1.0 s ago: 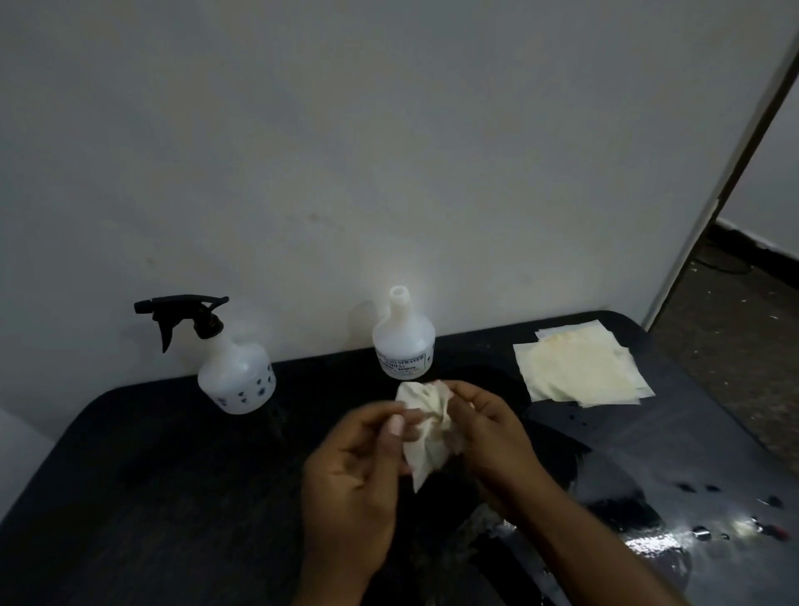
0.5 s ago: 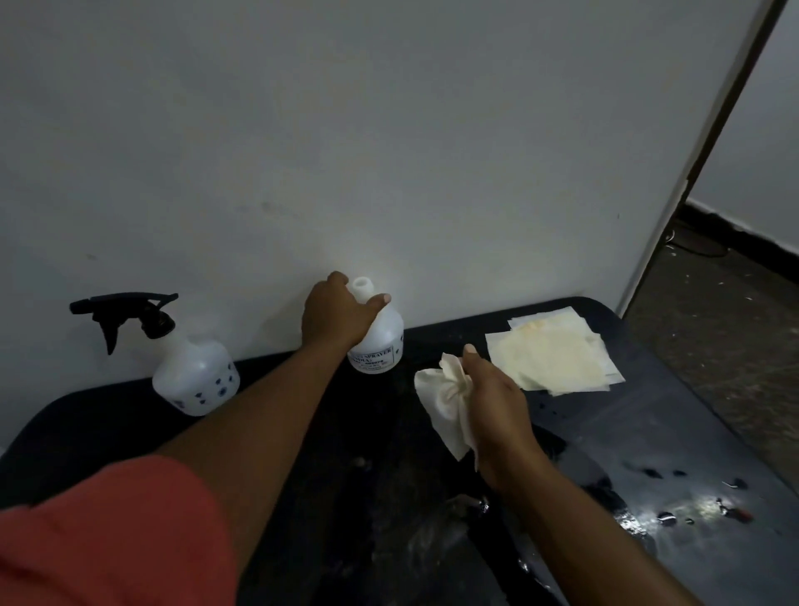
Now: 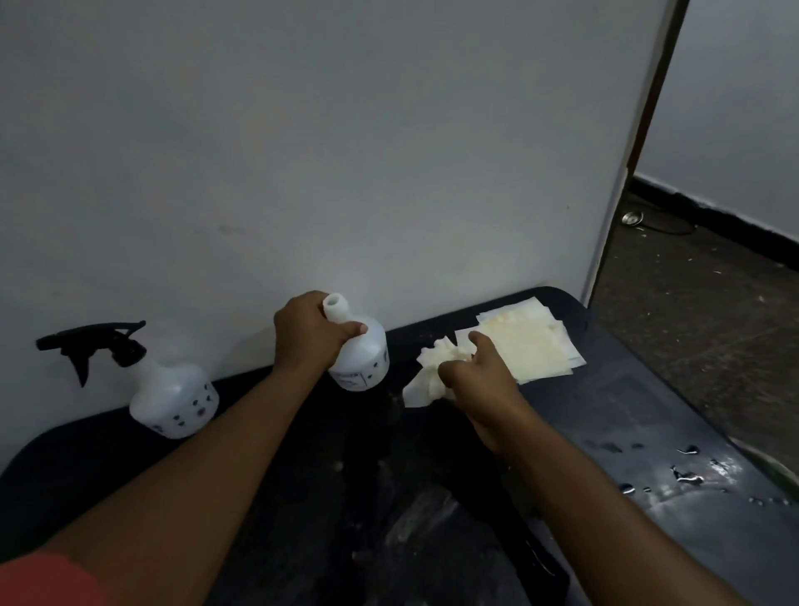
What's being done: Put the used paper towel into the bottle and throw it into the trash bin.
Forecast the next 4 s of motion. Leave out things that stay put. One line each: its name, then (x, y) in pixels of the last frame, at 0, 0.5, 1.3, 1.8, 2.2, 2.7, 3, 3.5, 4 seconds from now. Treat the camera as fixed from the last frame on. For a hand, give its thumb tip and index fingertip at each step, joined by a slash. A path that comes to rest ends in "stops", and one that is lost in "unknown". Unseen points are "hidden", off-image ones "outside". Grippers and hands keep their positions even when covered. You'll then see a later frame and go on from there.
crumpled paper towel: (433, 372) (453, 296) (347, 374) (420, 380) (419, 383) (473, 384) (631, 359) outside (774, 486)
white plastic bottle without spray head: (357, 351) (391, 375) (404, 422) (413, 427) (421, 431) (462, 445) (605, 430) outside (783, 526)
left hand: (366, 326)/(336, 311) (415, 338)/(392, 316) (386, 367)/(385, 349) (412, 382)/(372, 304) (423, 390)/(376, 298) (465, 379)/(421, 296) (615, 361)/(615, 313) outside outside/(785, 383)
right hand: (441, 373)/(460, 328) (463, 280)/(439, 288) (364, 349)/(347, 289) (442, 325)/(436, 334) (412, 381)/(389, 342) (439, 365)/(468, 353) (595, 336)/(629, 346) outside (782, 488)/outside

